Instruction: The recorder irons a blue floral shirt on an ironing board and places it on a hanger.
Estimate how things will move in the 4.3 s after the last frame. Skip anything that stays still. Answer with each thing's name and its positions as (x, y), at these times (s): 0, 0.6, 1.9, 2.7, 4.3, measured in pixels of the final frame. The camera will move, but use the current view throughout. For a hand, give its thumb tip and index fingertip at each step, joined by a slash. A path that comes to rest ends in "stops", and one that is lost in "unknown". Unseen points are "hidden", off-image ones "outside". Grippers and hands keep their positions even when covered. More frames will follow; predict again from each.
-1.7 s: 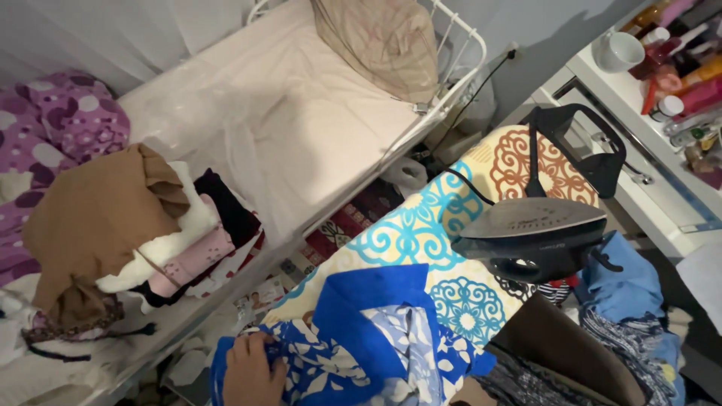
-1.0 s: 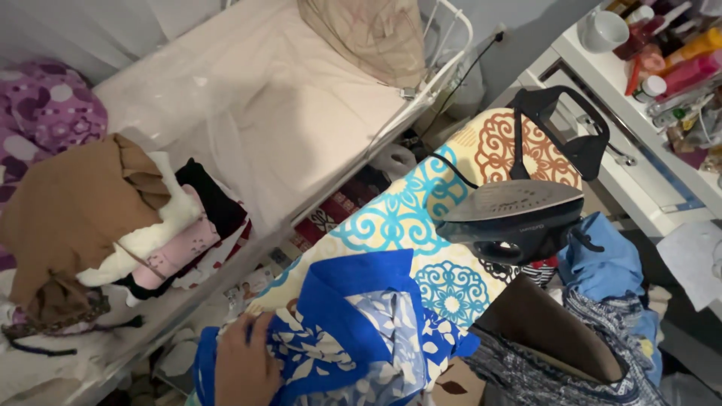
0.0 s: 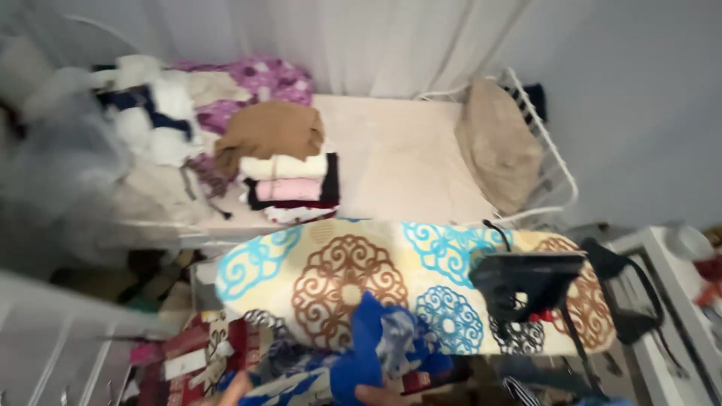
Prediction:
blue floral shirt: (350, 363) (230, 381) (282, 289) (274, 293) (274, 313)
black clothes iron: (526, 282) (526, 282) (526, 282) (526, 282) (442, 278)
left hand: (251, 392)/(255, 349) (171, 355)/(188, 342) (351, 228)/(336, 226) (297, 373)/(283, 360) (198, 334)/(207, 345)
right hand: (365, 382)/(352, 356) (240, 381)/(229, 355) (347, 327)/(343, 333) (343, 312)/(349, 326) (465, 297)/(455, 287)

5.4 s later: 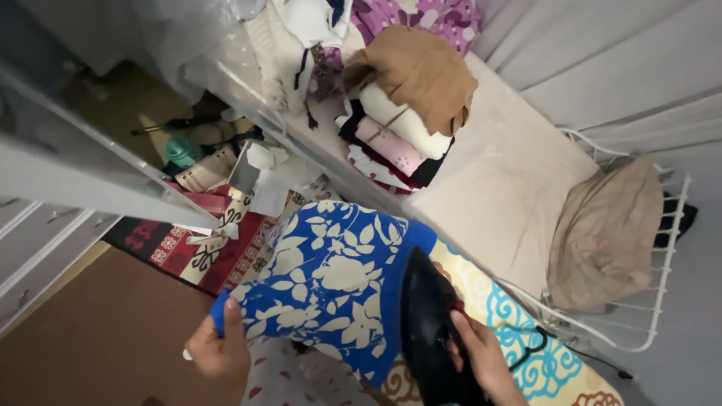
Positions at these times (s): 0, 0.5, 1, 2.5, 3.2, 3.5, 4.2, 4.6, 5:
blue floral shirt: (333, 284) (326, 284) (335, 267) (362, 282) (344, 279) (366, 276) (328, 268) (309, 280) (305, 278)
black clothes iron: (434, 333) (434, 361) (428, 382) (460, 366) (445, 327) (433, 331) (402, 309) (366, 286) (384, 292)
left hand: (233, 302)/(243, 311) (225, 293)/(239, 297) (390, 279)/(401, 278) (420, 262)/(420, 259) (422, 257)/(418, 253) (419, 231)/(432, 218) (233, 273)/(240, 262) (219, 297)/(231, 289) (203, 262)/(213, 266)
right hand: (458, 315)/(453, 338) (466, 372)/(453, 365) (437, 403)/(442, 400) (430, 382)/(431, 395) (427, 339)/(427, 363) (436, 332)/(428, 354) (421, 287)/(433, 306) (388, 263)/(400, 276) (405, 272)/(411, 286)

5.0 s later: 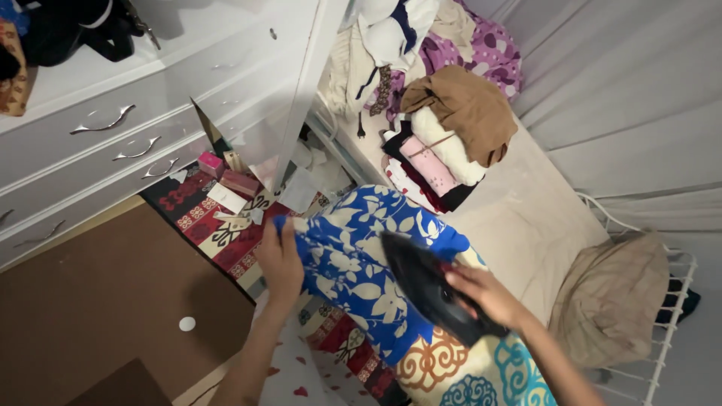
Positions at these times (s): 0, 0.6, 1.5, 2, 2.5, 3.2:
blue floral shirt: (367, 259) (374, 239) (378, 235) (367, 256) (356, 266) (352, 267)
black clothes iron: (434, 288) (389, 290) (392, 290) (425, 326) (436, 282) (427, 294)
left hand: (289, 221)/(290, 229) (315, 187)/(301, 195) (310, 174)/(298, 188) (292, 223)/(297, 231) (270, 281)/(272, 286) (262, 249)/(265, 250)
right hand: (450, 278)/(451, 293) (404, 291)/(407, 296) (401, 283)/(417, 307) (445, 329)/(440, 329) (452, 272)/(462, 289) (434, 280)/(445, 300)

